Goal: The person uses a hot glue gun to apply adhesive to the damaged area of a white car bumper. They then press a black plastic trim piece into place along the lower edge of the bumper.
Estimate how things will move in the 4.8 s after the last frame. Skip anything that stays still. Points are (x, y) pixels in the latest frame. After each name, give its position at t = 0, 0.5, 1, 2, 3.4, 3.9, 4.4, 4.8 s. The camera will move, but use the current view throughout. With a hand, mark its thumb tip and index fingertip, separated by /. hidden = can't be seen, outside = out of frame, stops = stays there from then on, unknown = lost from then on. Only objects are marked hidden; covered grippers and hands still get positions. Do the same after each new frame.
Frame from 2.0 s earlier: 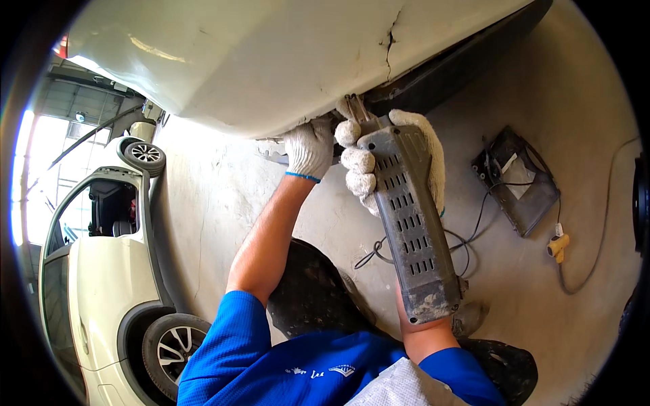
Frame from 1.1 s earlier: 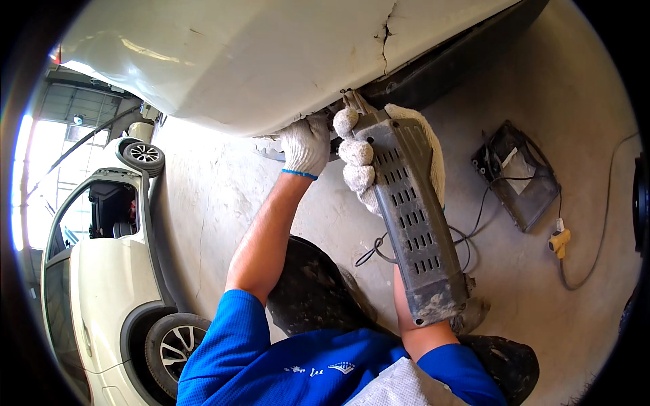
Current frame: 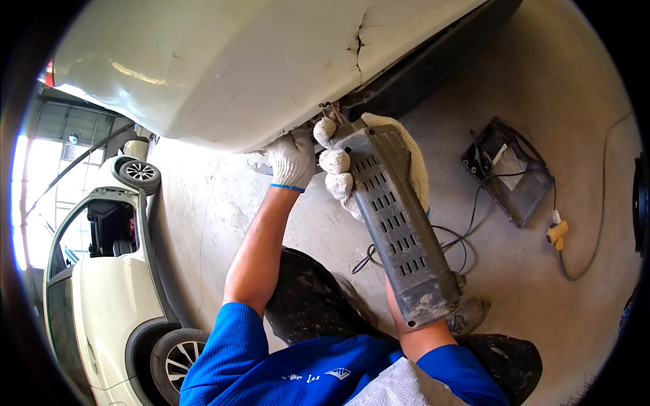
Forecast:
left hand: (295, 125)/(304, 119) (295, 124)/(304, 118) (298, 124)/(298, 118) (308, 124)/(312, 127) stops
right hand: (386, 125)/(336, 128) (389, 129)/(339, 128) (383, 134)/(334, 131) (365, 128)/(378, 116) (337, 109)/(345, 109) (341, 116)/(339, 103) (331, 118)/(332, 111) (334, 111)/(335, 101)

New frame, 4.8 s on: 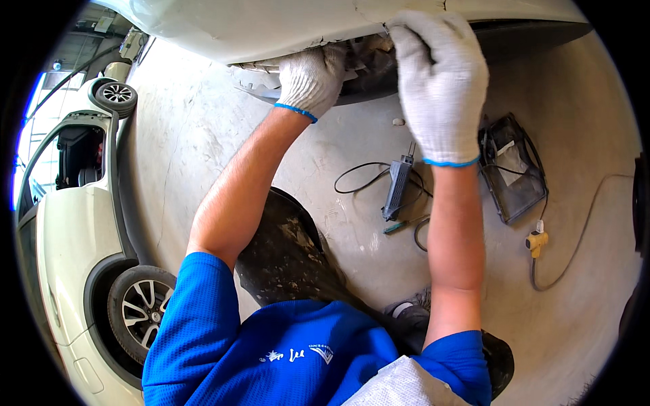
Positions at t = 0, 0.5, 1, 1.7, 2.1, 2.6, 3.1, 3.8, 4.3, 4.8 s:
left hand: (332, 41)/(332, 46) (339, 40)/(343, 44) (334, 43)/(339, 46) (335, 39)/(338, 40) (335, 39)/(338, 42) (327, 46)/(328, 50) (345, 50)/(327, 43) (349, 57)/(342, 47) stops

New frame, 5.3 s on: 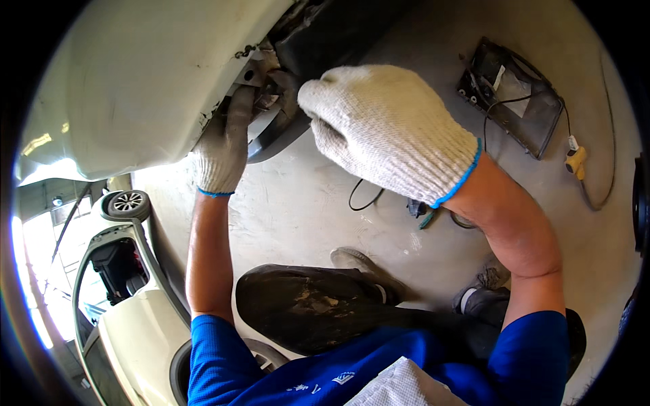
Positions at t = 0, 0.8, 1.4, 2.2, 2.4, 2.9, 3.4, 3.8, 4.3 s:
black plastic tool tray: (511, 96) (511, 96) (511, 96) (507, 108) (500, 120) stops
left hand: (245, 92)/(244, 86) (250, 123)/(228, 108) (315, 159)/(311, 166) (367, 190)/(360, 178) (371, 193)/(365, 181) (371, 191)/(363, 180) (377, 191)/(370, 179) (394, 172)/(386, 158) (394, 175)/(382, 158)
right hand: (323, 119)/(325, 108) (445, 61)/(452, 59) (433, 195)/(437, 191) (517, 156)/(522, 157) (504, 144)/(507, 148) (498, 157)/(499, 153) (527, 141)/(520, 132) (542, 131)/(537, 124) (539, 129)/(535, 124)

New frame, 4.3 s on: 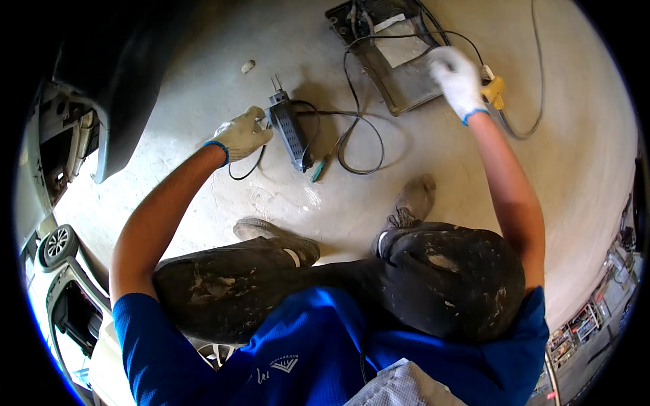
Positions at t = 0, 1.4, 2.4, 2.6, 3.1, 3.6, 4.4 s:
gray hot stapler gun: (290, 130) (290, 130) (290, 130) (290, 130) (290, 130) (294, 126) (233, 181)
small wavy metal staple: hidden hidden hidden hidden (360, 57) (343, 70) (263, 144)
left hand: (270, 134)/(256, 118) (285, 120)/(265, 111) (353, 29)/(345, 26) (393, 45)/(383, 47) (348, 61)/(340, 70) (311, 116)/(287, 117) (254, 211)/(221, 155)
right hand: (438, 59)/(434, 54) (417, 72)/(413, 62) (436, 89)/(436, 79) (411, 73)/(411, 53) (367, 60)/(362, 48) (294, 29)/(293, 22) (287, 129)/(252, 106)

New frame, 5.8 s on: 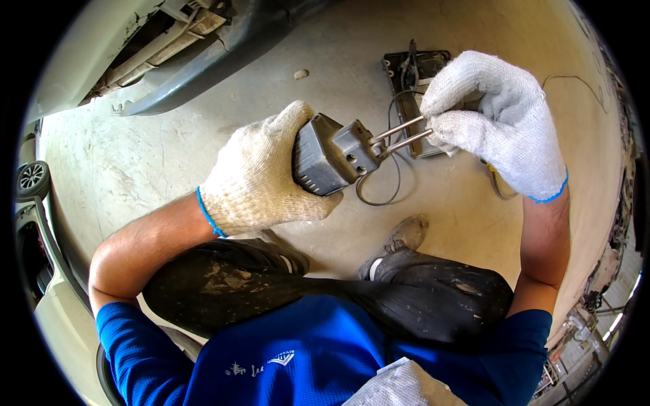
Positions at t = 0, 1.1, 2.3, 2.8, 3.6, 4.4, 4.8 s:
gray hot stapler gun: (328, 154) (346, 146) (334, 171) (334, 173) (377, 165) (587, 154) (638, 191)
small wavy metal staple: (430, 123) (453, 121) (465, 186) outside outside (336, 33) outside
left hand: (323, 191)/(310, 131) (341, 185)/(322, 121) (334, 204)/(317, 122) (393, 160)/(366, 93) (340, 93)/(384, 81) (521, 218)/(495, 137) unknown
right hand: (437, 127)/(431, 108) (457, 123)/(456, 110) (474, 176)/(393, 98) (381, 158)/(330, 142) (393, 150)/(368, 168) (581, 192)/(557, 51) unknown

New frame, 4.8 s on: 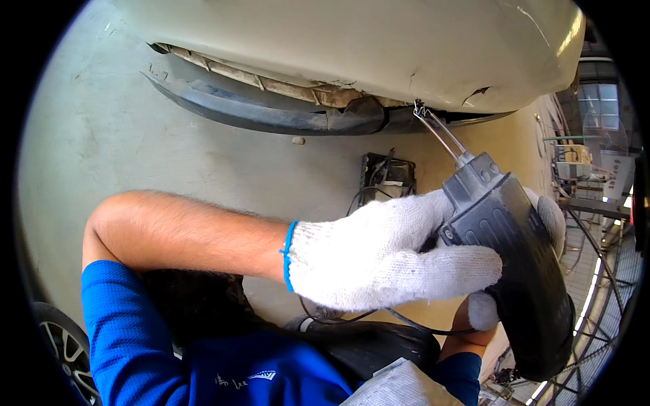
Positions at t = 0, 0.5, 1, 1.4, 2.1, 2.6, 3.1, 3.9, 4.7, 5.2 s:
gray hot stapler gun: (513, 259) (509, 292) (513, 303) (518, 302) (493, 289) (491, 290) (495, 288) (510, 288) (515, 280) (514, 286)
small wavy metal staple: (418, 110) (440, 128) (451, 137) (450, 131) (430, 118) (428, 116) (425, 114) (428, 106) (438, 110) (442, 116)
left hand: (487, 266)/(481, 232) (475, 309)/(485, 244) (470, 317)/(484, 246) (463, 310)/(481, 254) (441, 280)/(474, 216) (435, 275)/(469, 209) (451, 267)/(467, 211) (470, 224)/(470, 215) (498, 241)/(458, 231) (498, 246)/(453, 241)
right hand: (535, 235)/(546, 191) (522, 271)/(545, 217) (519, 287)/(543, 230) (516, 284)/(540, 224) (463, 271)/(501, 214) (453, 262)/(510, 220) (471, 250)/(535, 225) (469, 271)/(538, 223) (457, 290)/(549, 243) (479, 269)/(537, 243)

